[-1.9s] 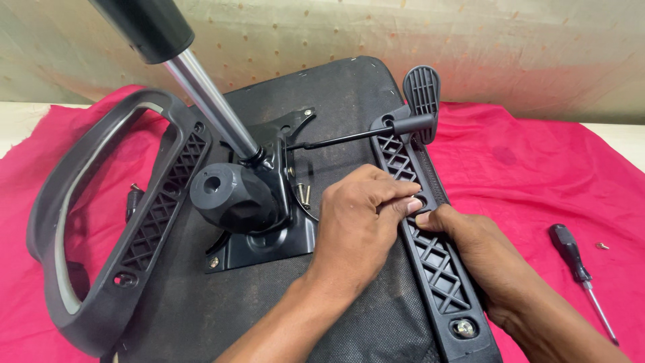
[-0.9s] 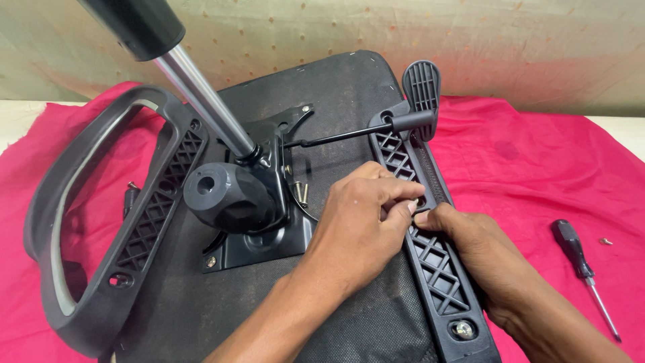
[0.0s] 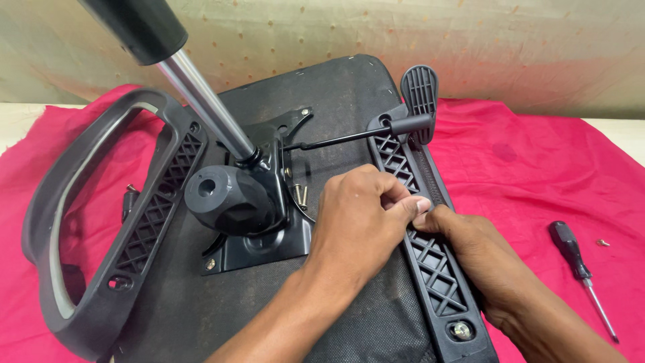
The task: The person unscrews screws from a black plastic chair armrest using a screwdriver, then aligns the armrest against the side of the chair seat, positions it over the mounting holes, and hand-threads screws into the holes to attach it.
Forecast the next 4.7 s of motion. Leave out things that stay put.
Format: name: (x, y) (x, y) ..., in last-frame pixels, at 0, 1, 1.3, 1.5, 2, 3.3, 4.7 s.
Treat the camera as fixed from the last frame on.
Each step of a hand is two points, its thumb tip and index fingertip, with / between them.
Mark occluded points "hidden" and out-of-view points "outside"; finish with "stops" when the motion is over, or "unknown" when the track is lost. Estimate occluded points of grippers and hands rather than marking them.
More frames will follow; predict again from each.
small silver screw: hidden hidden hidden (420, 203) hidden hidden (405, 204)
left hand: (424, 202)/(407, 200) (420, 200)/(403, 201) (418, 216)/(414, 205) (420, 208)/(415, 201) (424, 196)/(406, 206) (423, 195)/(417, 190) (410, 170)/(372, 143)

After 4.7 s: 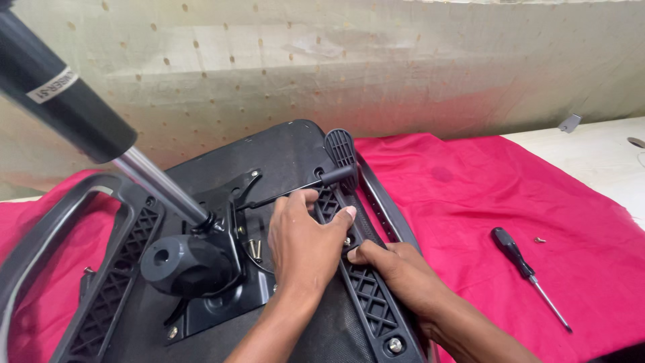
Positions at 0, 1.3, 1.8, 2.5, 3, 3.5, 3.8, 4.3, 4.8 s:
black plastic armrest: (358, 267) (367, 272) (362, 271) (364, 267) (368, 267) (372, 262) (369, 265) stops
black-handled screwdriver: (529, 274) (529, 274) (529, 274) (529, 274) (529, 274) (529, 274) (529, 274) (533, 267) (506, 252)
left hand: (344, 211)/(310, 192) (356, 230)/(344, 239) (355, 245)/(353, 237) (353, 235)/(349, 236) (349, 234)/(345, 220) (325, 262)/(366, 248) (317, 270)/(372, 255) (313, 268)/(353, 262) (312, 267)/(350, 256)
right hand: (355, 254)/(352, 275) (361, 250)/(356, 273) (357, 248)/(353, 271) (360, 248)/(355, 272) (364, 246)/(357, 272) (368, 240)/(353, 261) (367, 243)/(347, 263) (515, 258)/(526, 250) (490, 240)/(498, 255)

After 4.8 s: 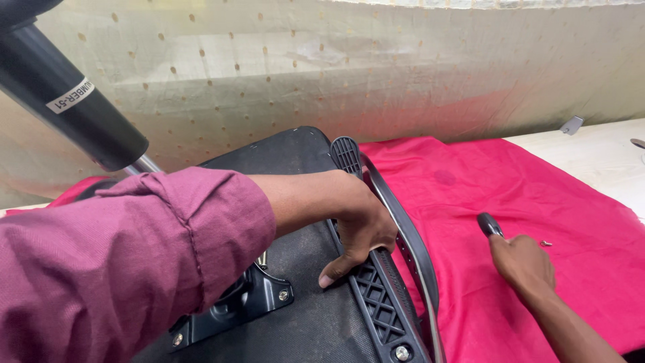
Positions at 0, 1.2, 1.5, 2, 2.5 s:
black-handled screwdriver: (510, 256) (400, 217) (398, 220) (373, 193) (372, 175)
left hand: (315, 278)/(352, 265) (453, 328)/(388, 273) (454, 353)/(380, 295) (462, 340)/(384, 294) (455, 349)/(386, 304)
right hand: (493, 244)/(501, 259) (379, 182)/(379, 204) (378, 188)/(375, 210) (359, 159)/(354, 183) (360, 149)/(361, 167)

